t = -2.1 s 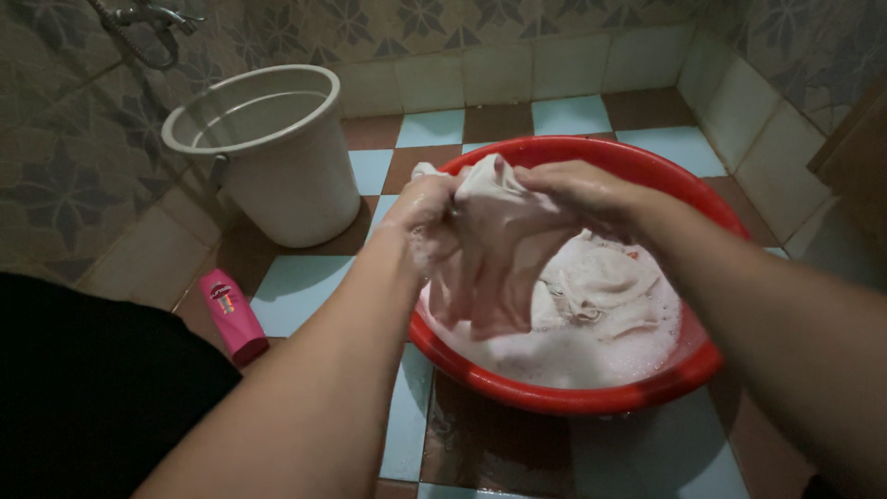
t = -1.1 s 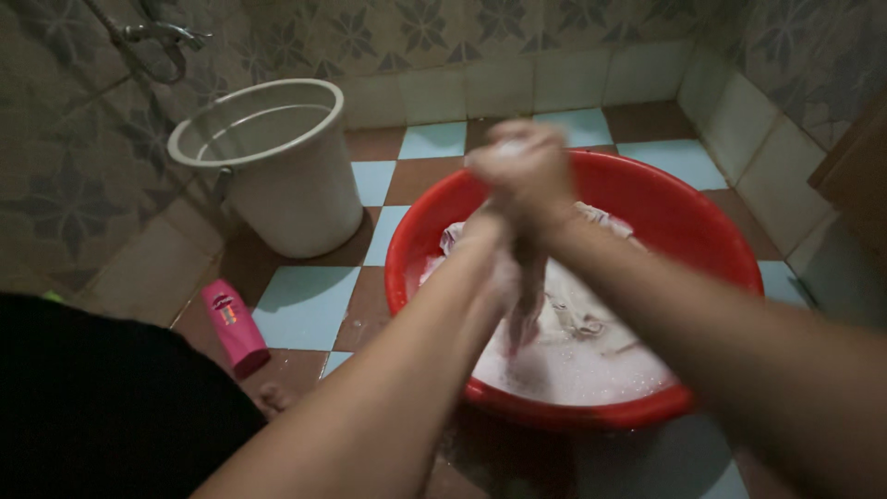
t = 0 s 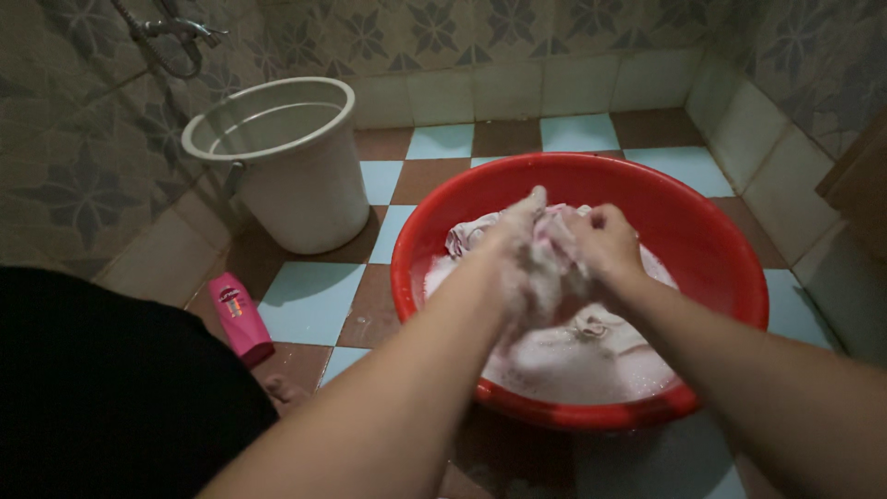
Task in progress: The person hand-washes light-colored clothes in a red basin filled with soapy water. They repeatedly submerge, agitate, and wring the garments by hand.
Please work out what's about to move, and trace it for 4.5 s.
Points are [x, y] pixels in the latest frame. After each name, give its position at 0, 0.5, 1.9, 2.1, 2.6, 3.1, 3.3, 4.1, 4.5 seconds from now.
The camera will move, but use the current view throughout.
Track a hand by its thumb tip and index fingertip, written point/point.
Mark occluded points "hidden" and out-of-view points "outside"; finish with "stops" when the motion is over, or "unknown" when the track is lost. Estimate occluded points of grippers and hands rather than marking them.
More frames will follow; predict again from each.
small white garment with pink patch: [547, 263] [496, 251] [528, 266] [502, 248] [532, 298] [524, 248] [519, 237] [530, 275] [542, 279]
left hand: [536, 199]/[558, 229] [475, 158]/[494, 172] [499, 197]/[503, 220] [453, 169]/[488, 189] [523, 177]/[552, 196] [500, 196]/[507, 208] [469, 165]/[507, 190] [536, 170]/[567, 201] [561, 177]/[581, 218]
right hand: [561, 209]/[570, 224] [527, 194]/[515, 219] [585, 153]/[582, 187] [546, 220]/[548, 225] [459, 192]/[473, 194] [573, 152]/[574, 183] [555, 176]/[559, 194] [481, 177]/[497, 188] [486, 162]/[500, 175]

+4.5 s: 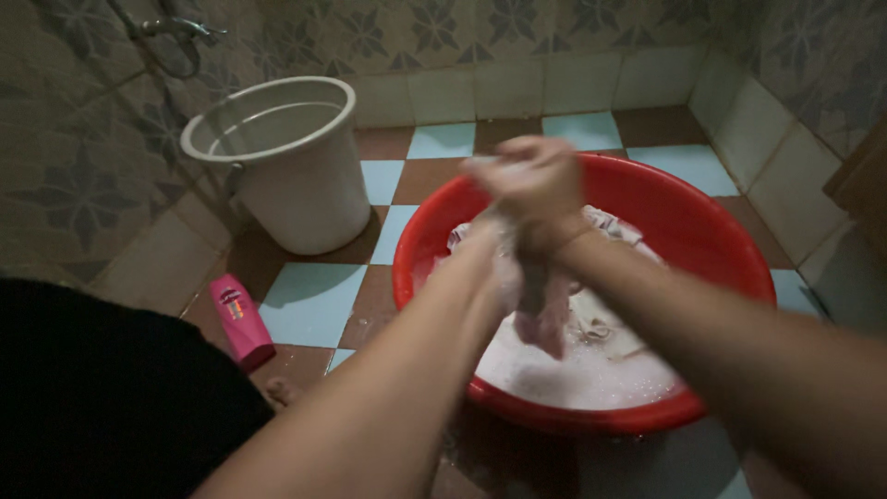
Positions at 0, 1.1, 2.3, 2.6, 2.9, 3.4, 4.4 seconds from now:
small white garment with pink patch: [535, 280] [529, 291] [560, 259] [550, 199] [501, 255] [544, 213] [518, 247]
left hand: [553, 177]/[574, 217] [526, 174]/[567, 191] [552, 147]/[571, 173] [476, 67]/[523, 106] [444, 176]/[498, 201] [471, 144]/[533, 155] [512, 251]/[506, 221]
right hand: [476, 162]/[491, 176] [479, 153]/[507, 176] [546, 151]/[555, 152] [535, 210]/[531, 214] [467, 172]/[465, 177] [565, 161]/[536, 189] [572, 172]/[550, 206]

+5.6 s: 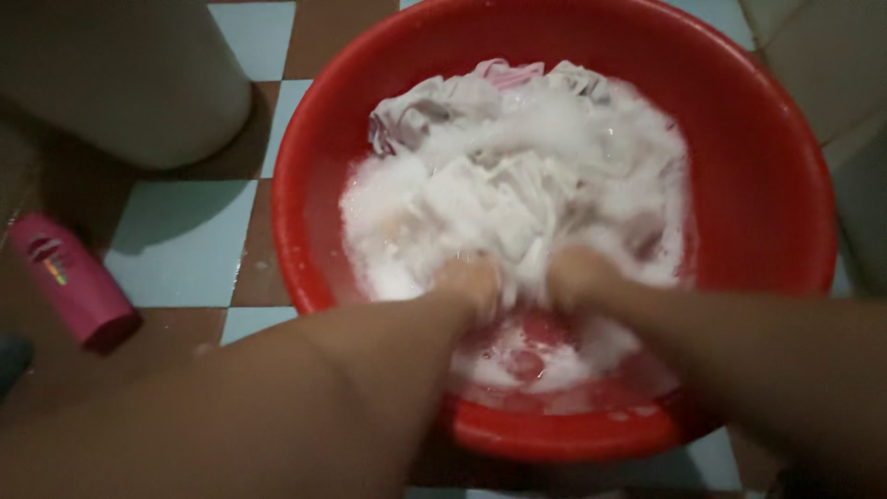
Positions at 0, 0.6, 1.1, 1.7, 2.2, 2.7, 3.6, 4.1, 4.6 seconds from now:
small white garment with pink patch: [520, 256] [517, 315] [504, 273] [501, 222] [555, 242] [493, 227] [516, 258] [535, 250] [520, 215]
left hand: [490, 292]/[483, 268] [507, 358]/[501, 357] [497, 202]/[525, 195] [473, 136]/[507, 147] [551, 145]/[579, 155] [494, 143]/[528, 158] [509, 153]/[554, 164] [535, 162]/[566, 179] [486, 110]/[522, 131]
right hand: [568, 295]/[574, 287] [548, 362]/[561, 362] [469, 174]/[483, 191] [533, 90]/[511, 151] [550, 127]/[544, 147] [493, 89]/[481, 132] [459, 136]/[485, 146] [507, 137]/[528, 135] [556, 123]/[539, 146]

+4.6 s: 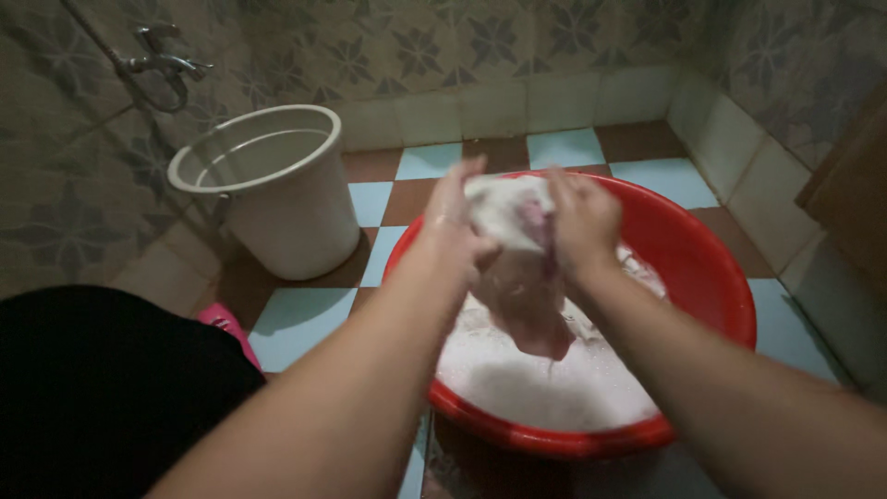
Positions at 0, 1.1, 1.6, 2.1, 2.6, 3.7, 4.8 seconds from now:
small white garment with pink patch: [517, 256] [481, 235] [523, 219] [540, 292] [536, 274] [504, 254] [534, 263]
left hand: [484, 158]/[518, 177] [434, 126]/[482, 150] [468, 95]/[513, 119] [512, 197]/[553, 213] [522, 175]/[558, 186] [469, 167]/[490, 189] [530, 189]/[550, 209]
right hand: [549, 173]/[533, 193] [533, 226]/[524, 253] [541, 209]/[531, 234] [495, 169]/[511, 181] [528, 173]/[545, 174] [556, 217]/[550, 229] [527, 157]/[539, 167]

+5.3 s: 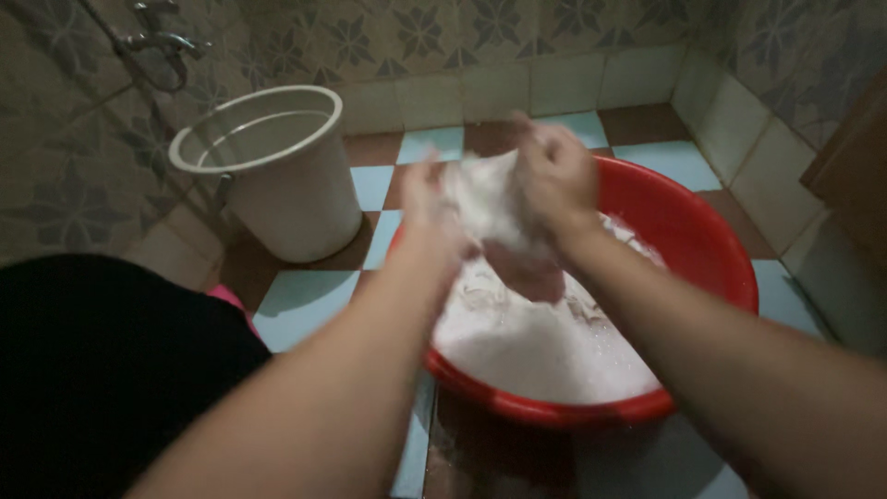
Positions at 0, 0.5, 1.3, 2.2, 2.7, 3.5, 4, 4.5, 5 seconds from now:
small white garment with pink patch: [499, 215] [544, 249] [553, 278] [510, 255] [531, 271] [514, 243] [559, 248] [514, 203] [558, 262]
left hand: [433, 131]/[490, 140] [515, 136]/[556, 162] [541, 186]/[579, 206] [490, 190]/[524, 200] [526, 199]/[555, 224] [464, 143]/[512, 164] [519, 159]/[558, 182] [445, 143]/[508, 151] [556, 184]/[583, 219]
right hand: [513, 133]/[511, 167] [565, 150]/[552, 177] [531, 169]/[540, 181] [512, 178]/[513, 195] [510, 174]/[513, 177] [524, 181]/[521, 192] [600, 191]/[608, 219] [552, 202]/[536, 211] [572, 188]/[569, 192]

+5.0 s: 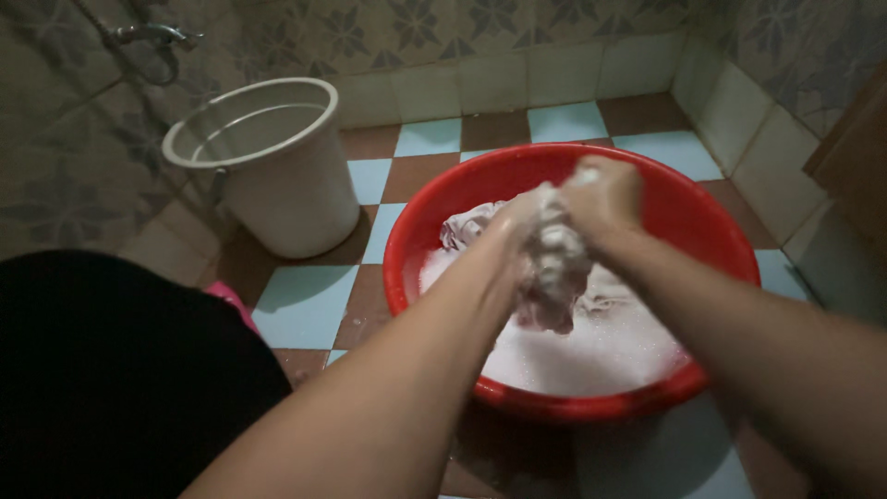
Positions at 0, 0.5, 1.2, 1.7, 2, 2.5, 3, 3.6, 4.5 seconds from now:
small white garment with pink patch: [553, 261] [503, 218] [528, 232] [557, 278] [532, 282] [532, 295] [560, 228] [532, 239] [564, 247]
left hand: [549, 182]/[577, 217] [475, 147]/[504, 167] [500, 148]/[529, 165] [544, 167]/[571, 177] [544, 167]/[569, 177] [542, 177]/[565, 186] [520, 139]/[544, 154] [457, 161]/[481, 161] [538, 148]/[570, 160]
right hand: [566, 185]/[562, 189] [533, 161]/[527, 183] [558, 171]/[561, 184] [486, 151]/[506, 161] [496, 169]/[516, 174] [491, 171]/[504, 178] [645, 113]/[612, 146] [561, 187]/[558, 192] [619, 167]/[586, 198]

